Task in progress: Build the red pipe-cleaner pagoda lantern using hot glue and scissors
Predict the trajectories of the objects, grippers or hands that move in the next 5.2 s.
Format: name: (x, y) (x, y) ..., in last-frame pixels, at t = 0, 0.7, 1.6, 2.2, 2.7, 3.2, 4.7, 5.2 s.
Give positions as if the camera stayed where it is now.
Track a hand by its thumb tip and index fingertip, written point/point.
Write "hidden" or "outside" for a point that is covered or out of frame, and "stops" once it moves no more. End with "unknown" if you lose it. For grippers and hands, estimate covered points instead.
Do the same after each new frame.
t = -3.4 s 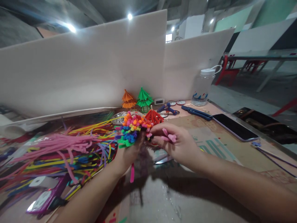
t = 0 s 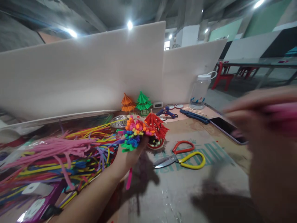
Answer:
multicolored pipe-cleaner bundle: (135, 132) (135, 133) (136, 133) (137, 135) stops
pink pipe-cleaner bundle: hidden (179, 136) (174, 132) (176, 130) (176, 127) (174, 134) (175, 126) (170, 133)
left hand: (148, 134)/(148, 136) (150, 136)/(149, 135) (150, 137)/(150, 135) (152, 141)/(150, 138) (152, 142)/(152, 143) (152, 141)/(149, 141) (155, 140)/(151, 131) (152, 141)/(150, 140)

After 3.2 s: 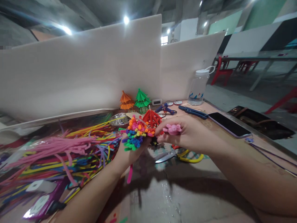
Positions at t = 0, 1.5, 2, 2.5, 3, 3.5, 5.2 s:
multicolored pipe-cleaner bundle: (135, 132) (135, 131) (136, 133) (139, 130) (132, 127) (127, 124) hidden
pink pipe-cleaner bundle: (172, 129) (174, 122) (168, 129) (194, 116) (224, 103) (228, 110) hidden
left hand: (150, 137)/(148, 137) (154, 135)/(150, 128) (151, 137)/(149, 136) (153, 141)/(148, 134) (146, 134)/(144, 130) (142, 130)/(138, 128) unknown
right hand: (156, 139)/(159, 139) (158, 133)/(159, 136) (157, 128)/(158, 135) unknown

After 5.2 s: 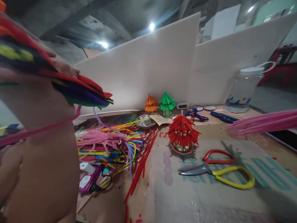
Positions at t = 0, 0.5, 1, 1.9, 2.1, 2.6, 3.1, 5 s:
pink pipe-cleaner bundle: hidden hidden (148, 152) (101, 139) (100, 131) (104, 135) stops
red pipe-cleaner pagoda lantern: (182, 134) (182, 134) (182, 134) (182, 134) (182, 134) (182, 134) (182, 134) (177, 140)

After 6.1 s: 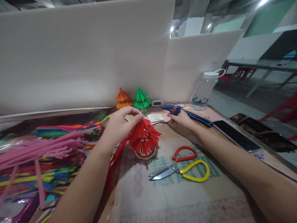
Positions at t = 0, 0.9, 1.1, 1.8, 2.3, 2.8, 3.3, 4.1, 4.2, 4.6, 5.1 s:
red pipe-cleaner pagoda lantern: (144, 138) (147, 137) (148, 137) (149, 137) (149, 137) (148, 137) (148, 137) (150, 138) stops
blue hot glue gun: (172, 109) (183, 138) (182, 138) (182, 140) (182, 140) (181, 139) (181, 141) (182, 144) (183, 144) (184, 143) (185, 142)
left hand: (144, 115)/(141, 117) (146, 116)/(146, 121) (147, 117)/(147, 121) (148, 118)/(147, 122) (147, 118)/(148, 121) (146, 118)/(146, 121) (147, 117)/(146, 121) (148, 118)/(149, 122) (149, 119)/(150, 122) (150, 120)/(151, 123) (152, 121)/(152, 125)
right hand: (168, 114)/(168, 115) (173, 148)/(178, 145) (172, 149)/(175, 139) (172, 149)/(174, 139) (171, 149)/(174, 139) (173, 150)/(175, 142) (171, 149)/(171, 137) (173, 154)/(171, 139) stops

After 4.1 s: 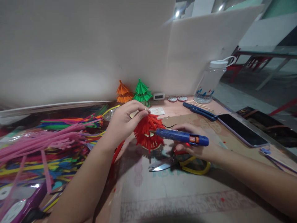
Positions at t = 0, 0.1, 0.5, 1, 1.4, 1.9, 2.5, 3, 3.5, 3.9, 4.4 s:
red pipe-cleaner pagoda lantern: (149, 131) (149, 131) (150, 132) (151, 133) (152, 134) stops
blue hot glue gun: (183, 137) (183, 138) (184, 137) (186, 136) (187, 135) (191, 134) (191, 134) (190, 132) (189, 134) (188, 135) (186, 137)
left hand: (147, 111)/(149, 115) (148, 111)/(150, 115) (149, 112)/(150, 116) (151, 113)/(152, 117) (151, 115)/(154, 117) (153, 116)/(155, 118) (151, 116)/(154, 118) (153, 116)/(155, 118) (152, 115)/(155, 118) (151, 115)/(154, 117) (150, 114)/(152, 117)
right hand: (173, 147)/(171, 133) (172, 147)/(171, 133) (174, 147)/(172, 133) (173, 146)/(173, 132) (174, 144)/(174, 131) (175, 143)/(175, 131) (175, 144)/(175, 131) (181, 143)/(177, 126) (175, 144)/(175, 128) (174, 143)/(173, 130) (174, 147)/(172, 132)

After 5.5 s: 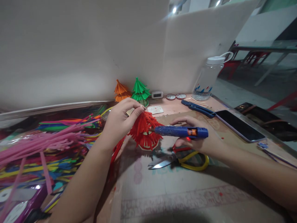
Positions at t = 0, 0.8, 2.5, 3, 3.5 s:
red pipe-cleaner pagoda lantern: (147, 130) (147, 131) (138, 134) stops
blue hot glue gun: (182, 131) (182, 131) (172, 97) (172, 102) (172, 102)
left hand: (142, 108)/(143, 112) (144, 110)/(145, 114) (123, 107)/(125, 107) (118, 132)/(118, 133) (120, 142)/(116, 143)
right hand: (171, 142)/(171, 125) (171, 141)/(171, 125) (170, 102)/(172, 101) unknown

